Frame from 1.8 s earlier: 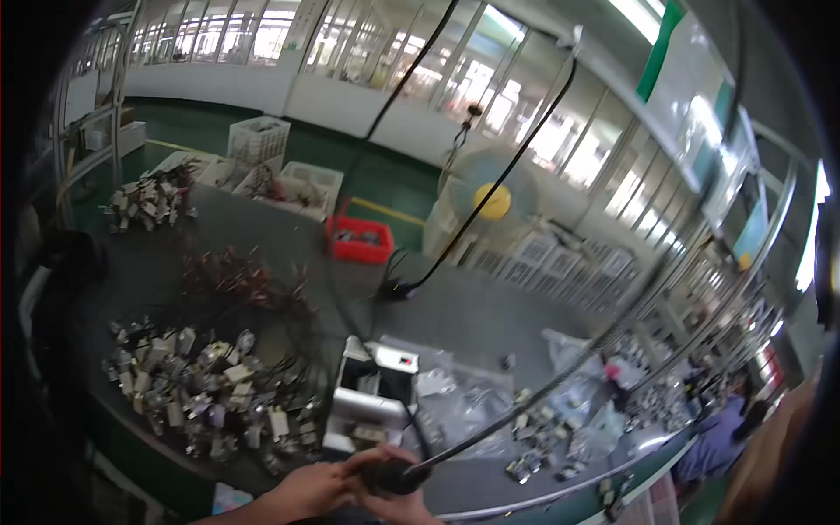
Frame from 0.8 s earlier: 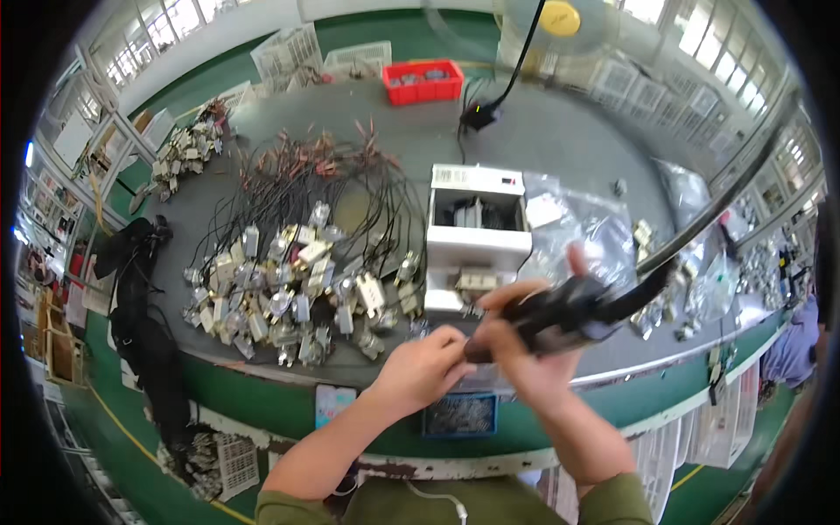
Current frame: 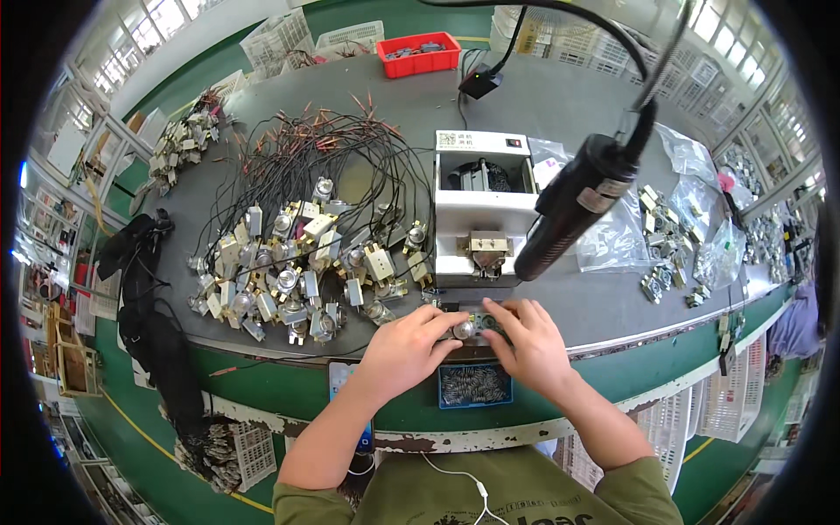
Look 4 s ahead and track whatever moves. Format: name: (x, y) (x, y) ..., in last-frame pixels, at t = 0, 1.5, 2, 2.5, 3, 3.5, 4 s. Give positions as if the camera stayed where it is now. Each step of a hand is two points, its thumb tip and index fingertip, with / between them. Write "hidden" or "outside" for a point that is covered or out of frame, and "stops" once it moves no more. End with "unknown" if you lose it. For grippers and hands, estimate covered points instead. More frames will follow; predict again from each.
round metal valve cap: (463, 329) (454, 338) stops
left hand: (457, 346)/(463, 319) (447, 354)/(454, 327) (444, 354)/(449, 326) stops
right hand: (497, 330)/(490, 306) (506, 357)/(508, 343) (511, 353)/(510, 347) (519, 344)/(521, 336) (512, 359)/(507, 351) (574, 335)/(561, 319) (590, 270)/(591, 258)

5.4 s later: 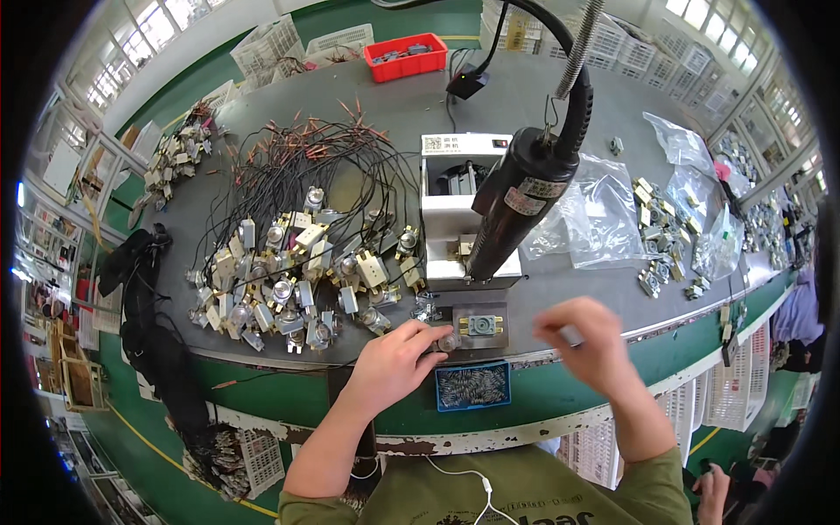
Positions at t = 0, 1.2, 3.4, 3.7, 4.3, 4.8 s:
black electric screwdriver: (520, 202) (520, 202) (554, 286) (552, 291) (542, 290) (526, 286)
left hand: (444, 357)/(448, 332) (442, 352)/(446, 325) (479, 336)/(479, 316) stops
right hand: (544, 329)/(541, 317) (501, 228)/(585, 118) (493, 299)/(552, 197) (496, 298)/(562, 201) (488, 294)/(552, 202) (472, 312)/(504, 205)

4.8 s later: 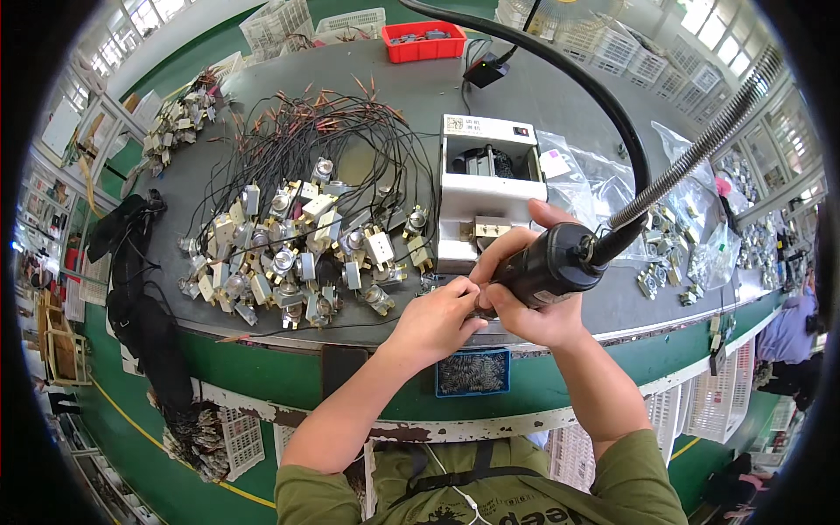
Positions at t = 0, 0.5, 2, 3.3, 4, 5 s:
black electric screwdriver: (543, 269) (543, 274) (537, 282) (515, 283) (592, 220) (580, 238)
right hand: (484, 293)/(529, 185) (484, 305)/(525, 192) (467, 296)/(535, 204) (456, 295)/(506, 207) (536, 204)/(616, 139) (521, 231)/(611, 146)

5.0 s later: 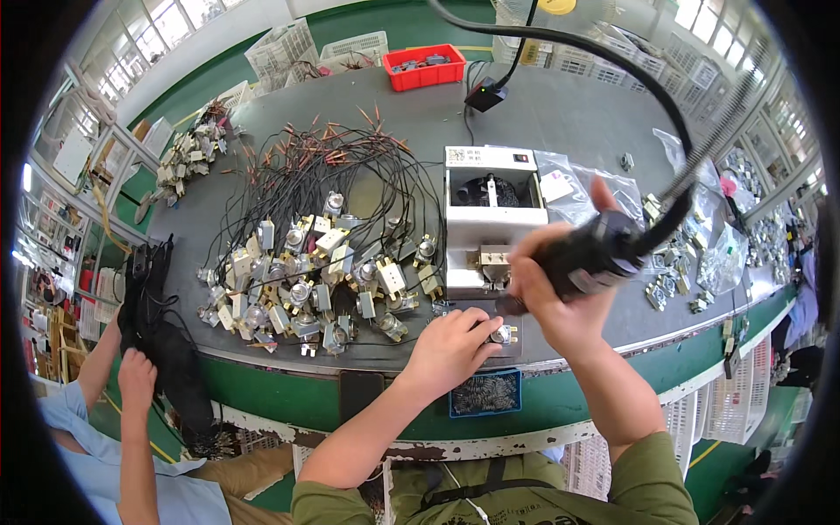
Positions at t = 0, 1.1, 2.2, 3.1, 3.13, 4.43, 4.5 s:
black electric screwdriver: (577, 265) (577, 302) (628, 315) (548, 213) stops
white earphone cable: (482, 513) (482, 513) (482, 513) (482, 513) (482, 513) (539, 499) (533, 495)
left hand: (497, 348)/(494, 328) (494, 350)/(491, 328) (480, 348)/(484, 315) (490, 360)/(504, 338) (488, 361)/(502, 339) (494, 359)/(505, 333) (496, 359)/(506, 332)
right hand: (522, 260)/(606, 171) (520, 311)/(589, 223) (549, 327)/(635, 217) (596, 355)/(699, 298) (595, 388)/(696, 342) (619, 458)/(581, 428) (637, 403)/(599, 377)

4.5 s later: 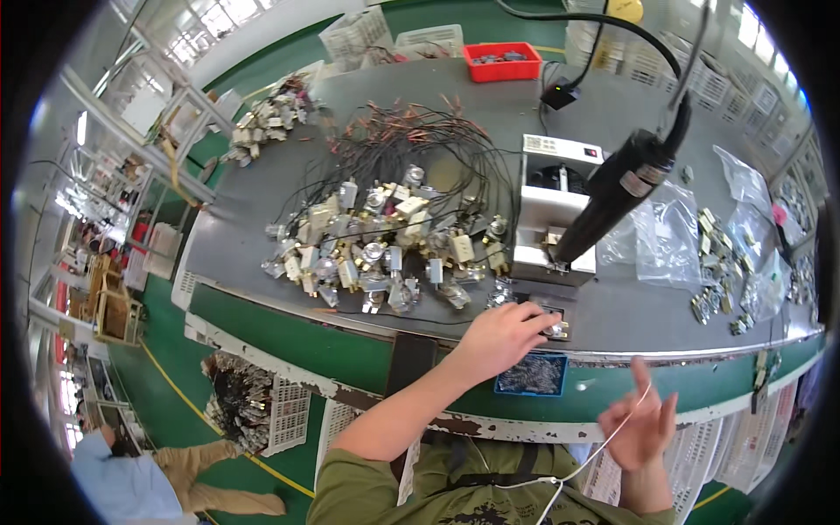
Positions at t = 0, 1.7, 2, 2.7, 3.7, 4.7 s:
white earphone cable: (554, 480) hidden hidden (492, 475) (510, 468) (510, 468)
left hand: (543, 341)/(557, 316) (319, 437)/(306, 429) (265, 392)/(252, 386) (413, 256)/(399, 227) (461, 265)/(463, 229) (365, 188)/(374, 169)

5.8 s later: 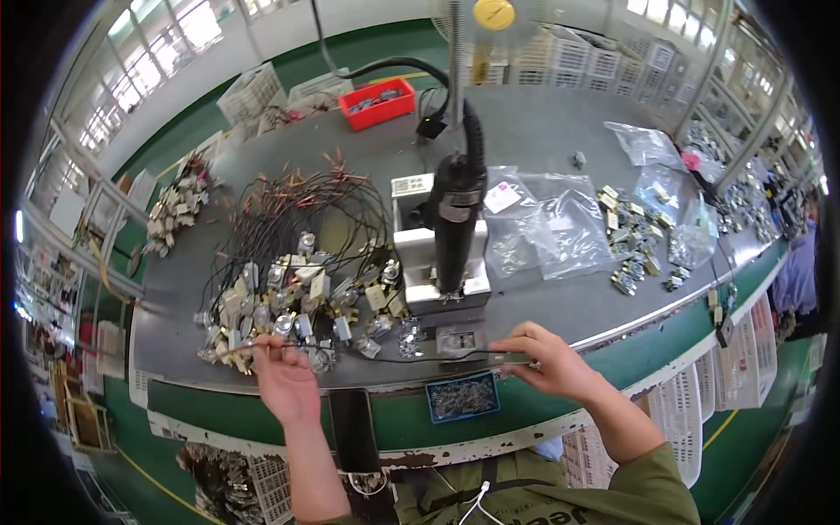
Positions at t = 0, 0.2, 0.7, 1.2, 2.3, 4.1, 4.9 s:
black electric screwdriver: (455, 223) (455, 223) (455, 223) (455, 223) (525, 284) (497, 320) (507, 308)
metal valve with cap and black wire: (514, 360) (494, 350) (458, 340) (457, 342) (469, 340) stops
left hand: (249, 348)/(263, 336) (368, 385)/(351, 356) (410, 360)/(414, 348) (423, 359)/(424, 349) (467, 356)/(466, 342) stops
right hand: (509, 370)/(491, 350) (490, 367)/(475, 343) (468, 355)/(462, 340) (473, 355)/(464, 339) (545, 292)/(530, 200) (457, 351)/(469, 259) (465, 350)/(472, 262)

